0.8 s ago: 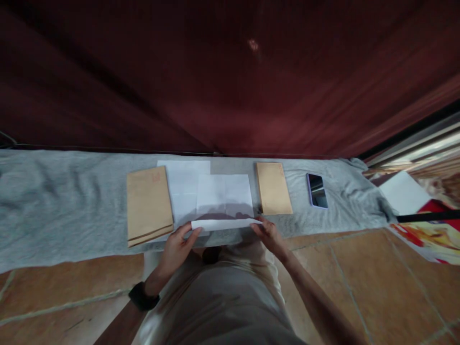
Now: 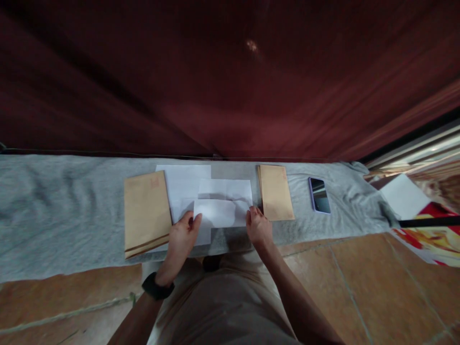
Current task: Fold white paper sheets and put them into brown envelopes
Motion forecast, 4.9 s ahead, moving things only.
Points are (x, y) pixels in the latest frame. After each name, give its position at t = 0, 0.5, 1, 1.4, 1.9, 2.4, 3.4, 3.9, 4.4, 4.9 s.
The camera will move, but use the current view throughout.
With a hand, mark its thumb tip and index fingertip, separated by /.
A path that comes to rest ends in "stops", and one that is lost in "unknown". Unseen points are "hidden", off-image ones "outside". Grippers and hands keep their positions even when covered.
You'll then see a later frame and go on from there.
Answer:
left hand: (200, 216)/(196, 224) (201, 203)/(198, 208) (198, 210)/(197, 215) (198, 205)/(196, 208) (198, 200)/(192, 200) (198, 199)/(191, 199) (198, 198)/(191, 199) (201, 200)/(194, 194) (232, 208)/(229, 193) (222, 211)/(223, 196)
right hand: (249, 213)/(248, 213) (249, 204)/(247, 204) (248, 204)/(248, 204) (247, 199)/(249, 199) (246, 194)/(249, 195) (245, 192)/(249, 194) (228, 206)/(232, 192) (228, 207)/(232, 192) (233, 208)/(232, 193) (218, 202)/(219, 190)

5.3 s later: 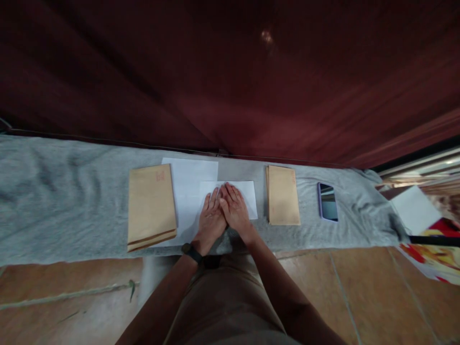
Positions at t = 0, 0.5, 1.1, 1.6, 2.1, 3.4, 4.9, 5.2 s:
left hand: (226, 210)/(228, 193) (216, 206)/(211, 190) (238, 201)/(234, 187) (211, 202)/(200, 188) (205, 206)/(198, 196) (202, 207)/(191, 189) (231, 206)/(228, 190) (226, 217)/(228, 202)
right hand: (221, 201)/(221, 188) (232, 204)/(234, 189) (238, 206)/(239, 191) (235, 205)/(238, 191) (236, 205)/(238, 191) (238, 217)/(227, 220) (237, 216)/(233, 202) (235, 215)/(234, 201)

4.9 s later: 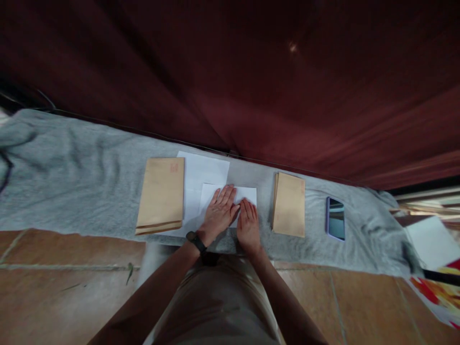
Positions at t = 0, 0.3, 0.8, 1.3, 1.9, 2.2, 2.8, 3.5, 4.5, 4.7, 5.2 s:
left hand: (237, 206)/(236, 191) (231, 216)/(235, 202) (229, 222)/(233, 210) (231, 222)/(234, 207) (220, 214)/(219, 196) (233, 205)/(233, 191) (220, 206)/(224, 191) (226, 208)/(227, 191) (221, 217)/(219, 198) (220, 217)/(219, 198) (225, 215)/(225, 198)
right hand: (242, 218)/(240, 202) (240, 216)/(240, 202) (227, 206)/(223, 195) (233, 205)/(232, 193) (241, 210)/(243, 197) (241, 210)/(244, 197) (226, 207)/(227, 194) (237, 213)/(242, 198) (237, 217)/(239, 201) (227, 211)/(228, 198) (236, 215)/(240, 201)

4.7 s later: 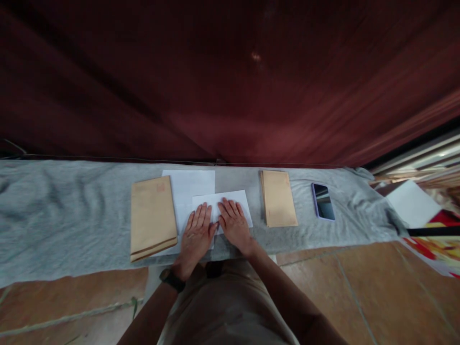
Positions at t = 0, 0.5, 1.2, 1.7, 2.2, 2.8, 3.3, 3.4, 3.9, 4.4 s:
left hand: (215, 225)/(210, 208) (218, 222)/(215, 206) (228, 209)/(226, 195) (229, 227)/(231, 211) (229, 246)/(232, 227) (226, 250)/(227, 234) (225, 251)/(228, 232) (224, 251)/(228, 231) (225, 243)/(226, 226) (225, 225)/(226, 209)
right hand: (220, 218)/(219, 205) (229, 220)/(231, 206) (233, 219)/(231, 206) (234, 218)/(233, 205) (234, 219)/(233, 204) (222, 223)/(218, 212) (226, 223)/(223, 210) (228, 223)/(225, 210) unknown

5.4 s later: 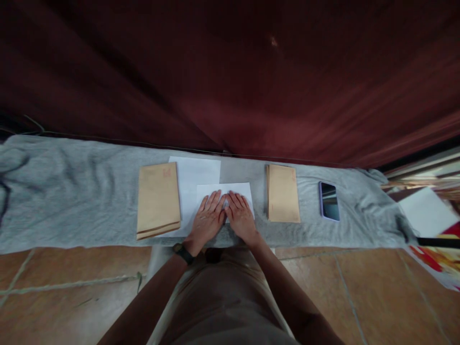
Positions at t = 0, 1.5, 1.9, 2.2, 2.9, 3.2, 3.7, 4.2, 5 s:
left hand: (222, 212)/(225, 197) (222, 212)/(227, 197) (224, 204)/(227, 191) (225, 204)/(228, 190) (223, 222)/(230, 209) (224, 209)/(230, 196) (225, 210)/(231, 197) (218, 231)/(225, 216) (202, 210)/(196, 201)
right hand: (227, 208)/(225, 196) (231, 230)/(224, 222) (230, 233)/(223, 224) (230, 234)/(223, 223) (229, 235)/(223, 223) (229, 234)/(223, 223) (229, 236)/(222, 227) (230, 234)/(222, 227) (247, 206)/(251, 196)

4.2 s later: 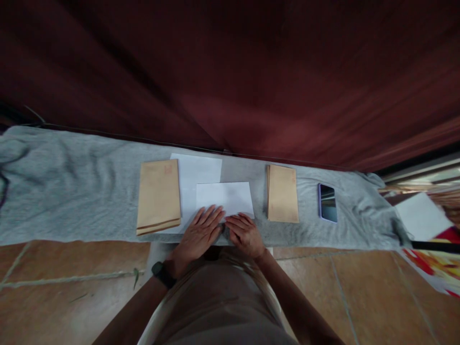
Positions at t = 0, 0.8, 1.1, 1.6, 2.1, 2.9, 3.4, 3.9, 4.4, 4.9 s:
left hand: (218, 229)/(225, 214) (203, 207)/(196, 198) (204, 208)/(200, 195) (202, 202)/(198, 189) (201, 205)/(195, 190) (203, 212)/(201, 204) (199, 206)/(196, 211) (214, 223)/(220, 224) (215, 231)/(227, 227) (221, 235)/(230, 226)
right hand: (230, 232)/(222, 226) (247, 205)/(252, 195) (247, 205)/(250, 197) (223, 212)/(223, 199) (224, 214)/(226, 200) (226, 215)/(228, 200) (240, 216)/(244, 201) (247, 216)/(254, 198) (245, 234)/(236, 218) (237, 236)/(229, 223)

